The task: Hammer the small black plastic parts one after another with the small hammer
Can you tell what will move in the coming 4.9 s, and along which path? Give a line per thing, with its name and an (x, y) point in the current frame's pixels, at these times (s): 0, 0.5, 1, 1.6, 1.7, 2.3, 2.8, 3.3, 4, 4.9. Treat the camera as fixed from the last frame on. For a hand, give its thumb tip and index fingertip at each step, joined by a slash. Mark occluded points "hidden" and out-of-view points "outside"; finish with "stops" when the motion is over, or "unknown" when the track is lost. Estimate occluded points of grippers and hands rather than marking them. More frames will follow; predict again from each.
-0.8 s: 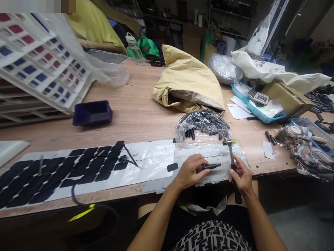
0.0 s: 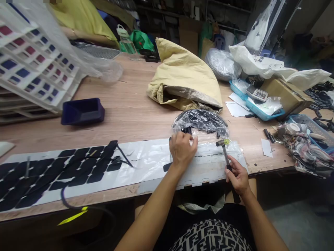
small hammer with yellow tip: (229, 167) (229, 167) (223, 170) (220, 171) (220, 170) (231, 163) (229, 163) (229, 164) (229, 164) (217, 173)
small black plastic part: (188, 135) (197, 140) (203, 154) (203, 153) (203, 153) (203, 153) (205, 198) hidden hidden hidden
small black plastic part: hidden hidden hidden hidden hidden hidden hidden hidden (193, 134) (206, 154)
left hand: (197, 138)/(194, 143) (198, 143)/(195, 142) (204, 156)/(203, 153) (204, 155)/(204, 152) (204, 155)/(204, 152) (204, 156)/(203, 154) (209, 199)/(208, 197) (217, 196)/(218, 191) (195, 139)/(192, 140) (204, 156)/(204, 154)
right hand: (227, 169)/(227, 155) (228, 170)/(227, 155) (222, 176)/(221, 161) (220, 177)/(216, 163) (221, 177)/(218, 163) (227, 163)/(229, 151) (226, 165)/(227, 152) (226, 166)/(226, 153) (227, 168)/(226, 154) (220, 179)/(214, 164)

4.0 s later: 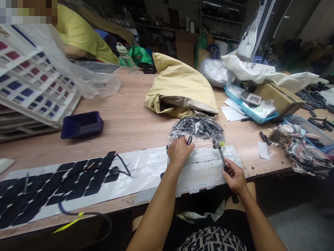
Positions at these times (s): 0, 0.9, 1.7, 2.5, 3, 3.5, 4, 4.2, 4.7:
small hammer with yellow tip: (226, 169) (213, 178) (226, 169) (225, 170) (230, 168) (231, 168) (218, 174) stops
small black plastic part: (189, 141) (202, 160) (203, 159) hidden hidden hidden hidden hidden hidden
small black plastic part: hidden hidden hidden hidden (210, 150) (209, 147) (200, 158) stops
left hand: (191, 145)/(188, 146) (201, 162)/(201, 160) (203, 164)/(201, 163) unknown
right hand: (224, 172)/(223, 158) (216, 184)/(209, 169) (224, 169)/(223, 157) (223, 172)/(222, 160) (228, 169)/(229, 157) (228, 169)/(229, 157) (218, 179)/(215, 164) (215, 182)/(210, 167) (218, 180)/(213, 165)

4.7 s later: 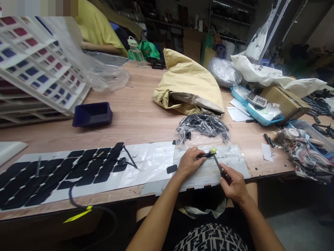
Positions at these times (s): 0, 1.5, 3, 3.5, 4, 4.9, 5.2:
small hammer with yellow tip: (222, 172) (228, 168) (225, 171) (218, 174) (223, 172) (229, 167) (229, 166)
left hand: (205, 157)/(205, 155) (207, 153)/(205, 153) (204, 158)/(206, 155) (205, 157)/(207, 154) (205, 157)/(207, 154) (203, 206)/(206, 197) (216, 178)/(218, 177)
right hand: (223, 178)/(219, 163) (226, 169)/(225, 157) (224, 175)/(222, 161) (220, 179)/(215, 165) (223, 176)/(220, 162) (227, 167)/(227, 156) (227, 167)/(227, 156)

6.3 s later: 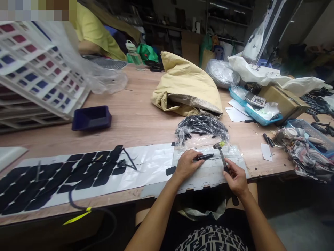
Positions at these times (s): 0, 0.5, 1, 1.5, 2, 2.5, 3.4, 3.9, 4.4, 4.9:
small hammer with yellow tip: (226, 169) (214, 175) (222, 172) (227, 169) (225, 170) (225, 170) (224, 171) (215, 172) (217, 170) (225, 166)
small black plastic part: (205, 157) (203, 157) (204, 156) (214, 205) hidden hidden hidden hidden hidden hidden
small black plastic part: hidden hidden hidden hidden hidden (190, 135) (203, 153) stops
left hand: (202, 160)/(203, 156) (202, 158)/(204, 157) (202, 158)/(203, 156) (210, 207)/(210, 207) (210, 207)/(212, 204) (187, 138)/(191, 135) (203, 156)/(201, 152) stops
right hand: (224, 172)/(223, 159) (217, 181)/(211, 166) (221, 175)/(219, 161) (226, 169)/(225, 158) (223, 171)/(222, 159) (223, 172)/(223, 159) (222, 173)/(221, 160) (217, 178)/(212, 164) (218, 176)/(213, 162) (223, 168)/(223, 156)

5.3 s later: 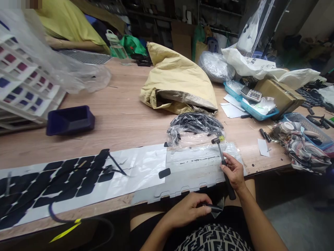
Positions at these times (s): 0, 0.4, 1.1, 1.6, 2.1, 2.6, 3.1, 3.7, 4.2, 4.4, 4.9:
small hammer with yellow tip: (224, 165) (223, 165) (223, 165) (224, 165) (222, 166) (213, 173) (215, 173) (223, 168) (221, 169) stops
small black plastic part: hidden hidden (198, 130) (198, 132) (197, 156) (197, 155) (197, 155) (214, 209) hidden hidden hidden
left hand: (210, 208)/(210, 208) (204, 210)/(206, 203) (200, 132)/(197, 128) (201, 134)/(199, 132) (198, 158)/(199, 154) (198, 157)/(200, 153) (198, 157)/(200, 153) (214, 210)/(214, 208) (205, 215)/(208, 206) (206, 184)/(209, 180) (187, 136)/(189, 133)
right hand: (222, 165)/(221, 153) (221, 166)/(220, 154) (221, 166)/(221, 153) (221, 166)/(221, 153) (220, 168)/(219, 155) (215, 179)/(209, 165) (217, 178)/(212, 164) (221, 170)/(220, 157) (219, 172)/(218, 158) stops

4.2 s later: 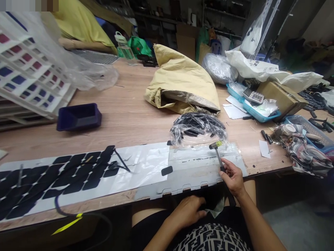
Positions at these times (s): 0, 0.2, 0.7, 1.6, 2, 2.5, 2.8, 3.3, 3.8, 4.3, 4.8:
small hammer with yellow tip: (222, 169) (223, 169) (222, 169) (219, 172) (211, 174) (215, 173) (225, 163) stops
small black plastic part: hidden hidden (191, 133) (199, 156) (199, 155) (199, 156) (200, 157) hidden hidden hidden hidden
small black plastic part: hidden hidden hidden hidden hidden hidden hidden hidden (181, 133) (189, 138) (201, 157)
left hand: (205, 214)/(208, 205) (208, 183)/(210, 180) (190, 136)/(192, 133) (200, 158)/(200, 154) (200, 158)/(200, 157) (200, 158)/(201, 154) (202, 161)/(202, 158) (207, 216)/(208, 208) (187, 132)/(182, 133) (189, 141)/(187, 139) (201, 158)/(201, 155)
right hand: (221, 172)/(220, 158) (221, 172)/(220, 158) (220, 172)/(220, 159) (218, 178)/(216, 163) (213, 179)/(207, 165) (217, 178)/(211, 164) (223, 165)/(223, 153) (224, 164)/(224, 153) (223, 166)/(223, 154) stops

